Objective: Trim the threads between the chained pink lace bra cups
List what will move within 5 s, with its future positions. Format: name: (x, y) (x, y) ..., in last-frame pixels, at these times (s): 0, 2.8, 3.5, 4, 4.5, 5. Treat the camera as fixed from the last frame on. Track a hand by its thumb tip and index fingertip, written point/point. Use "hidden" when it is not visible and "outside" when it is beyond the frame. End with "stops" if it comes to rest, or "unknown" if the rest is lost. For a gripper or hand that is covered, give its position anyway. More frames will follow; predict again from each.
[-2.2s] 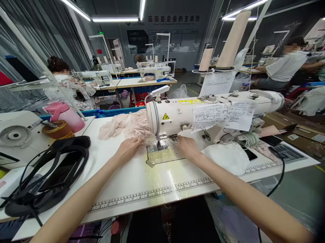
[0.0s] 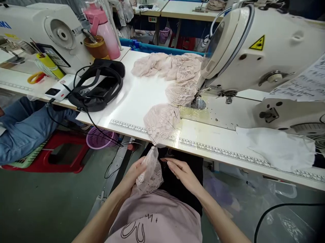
green-handled thread snips: (164, 160) (172, 162) stops
right hand: (168, 160)/(161, 160) (175, 165)/(167, 162) (172, 165)/(164, 163) stops

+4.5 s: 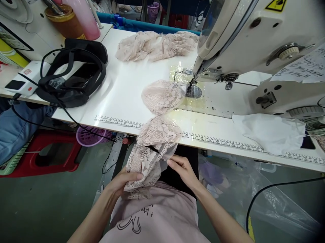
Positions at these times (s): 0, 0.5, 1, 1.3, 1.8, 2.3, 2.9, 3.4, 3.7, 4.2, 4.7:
green-handled thread snips: (168, 158) (167, 158) (166, 159) (166, 159) (166, 160) (163, 158) (165, 145) (171, 102) (135, 138) (134, 128) (149, 131)
short chain of pink lace bra cups: (154, 143) (154, 143) (154, 144) (154, 144) (154, 144) (154, 145) (144, 158) (125, 165) (116, 151) (127, 156) (12, 161)
right hand: (167, 160)/(159, 161) (167, 160)/(159, 158) (166, 160)/(159, 160) (166, 161)/(159, 159) (165, 161)/(158, 161) (163, 159)/(168, 172) (169, 139)/(158, 125) (165, 103)/(164, 105) (120, 142)/(121, 142) (118, 136)/(105, 128) unknown

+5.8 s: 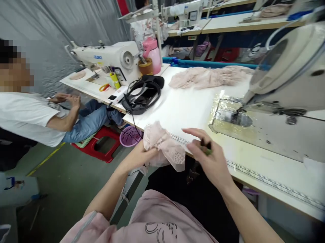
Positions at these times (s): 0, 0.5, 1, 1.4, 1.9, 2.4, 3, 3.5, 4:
green-handled thread snips: (205, 148) (216, 192) (223, 193) (228, 191) (231, 193) (245, 212) (244, 153) (246, 152) (259, 153)
short chain of pink lace bra cups: (162, 146) (184, 177) (188, 177) (189, 179) (191, 181) (182, 176) (186, 161) stops
long chain of pink lace bra cups: (209, 77) (209, 77) (209, 77) (209, 77) (209, 77) (209, 77) (210, 73) (201, 95) (203, 118)
left hand: (160, 149)/(162, 143) (187, 176)/(186, 182) (193, 184)/(197, 172) (198, 198)/(203, 207) (204, 204)/(209, 213) (188, 197)/(195, 198) (193, 85)/(190, 83) (182, 135)/(171, 139) (174, 178)/(176, 179)
right hand: (185, 145)/(182, 134) (206, 186)/(202, 178) (206, 183)/(204, 185) (208, 182)/(212, 191) (210, 184)/(214, 192) (234, 205)/(226, 207) (241, 151)/(230, 144) (243, 150)/(232, 143) (246, 146)/(239, 141)

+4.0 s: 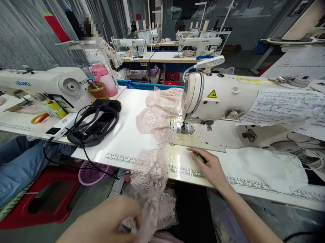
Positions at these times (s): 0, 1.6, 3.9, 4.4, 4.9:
green-handled thread snips: (200, 157) (155, 206) (152, 186) (156, 186) outside
long chain of pink lace bra cups: (155, 138) (158, 138) hidden (151, 154) (153, 166)
left hand: (138, 217)/(141, 216) (153, 211)/(149, 203) unknown
right hand: (191, 153)/(187, 150) (156, 207)/(151, 219) (154, 185)/(151, 194) (156, 187)/(149, 185) outside

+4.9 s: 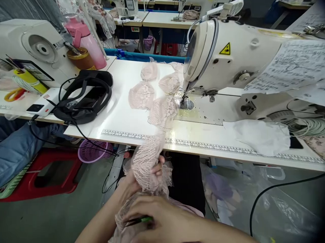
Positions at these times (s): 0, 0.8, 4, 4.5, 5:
green-handled thread snips: (140, 220) (154, 155) (151, 168) (142, 198) (143, 212)
long chain of pink lace bra cups: (154, 138) hidden (150, 132) (150, 131) (144, 136)
right hand: outside/(123, 225) (156, 154)/(151, 163) (157, 162)/(146, 164) (144, 197)/(140, 196) (143, 199)/(133, 199)

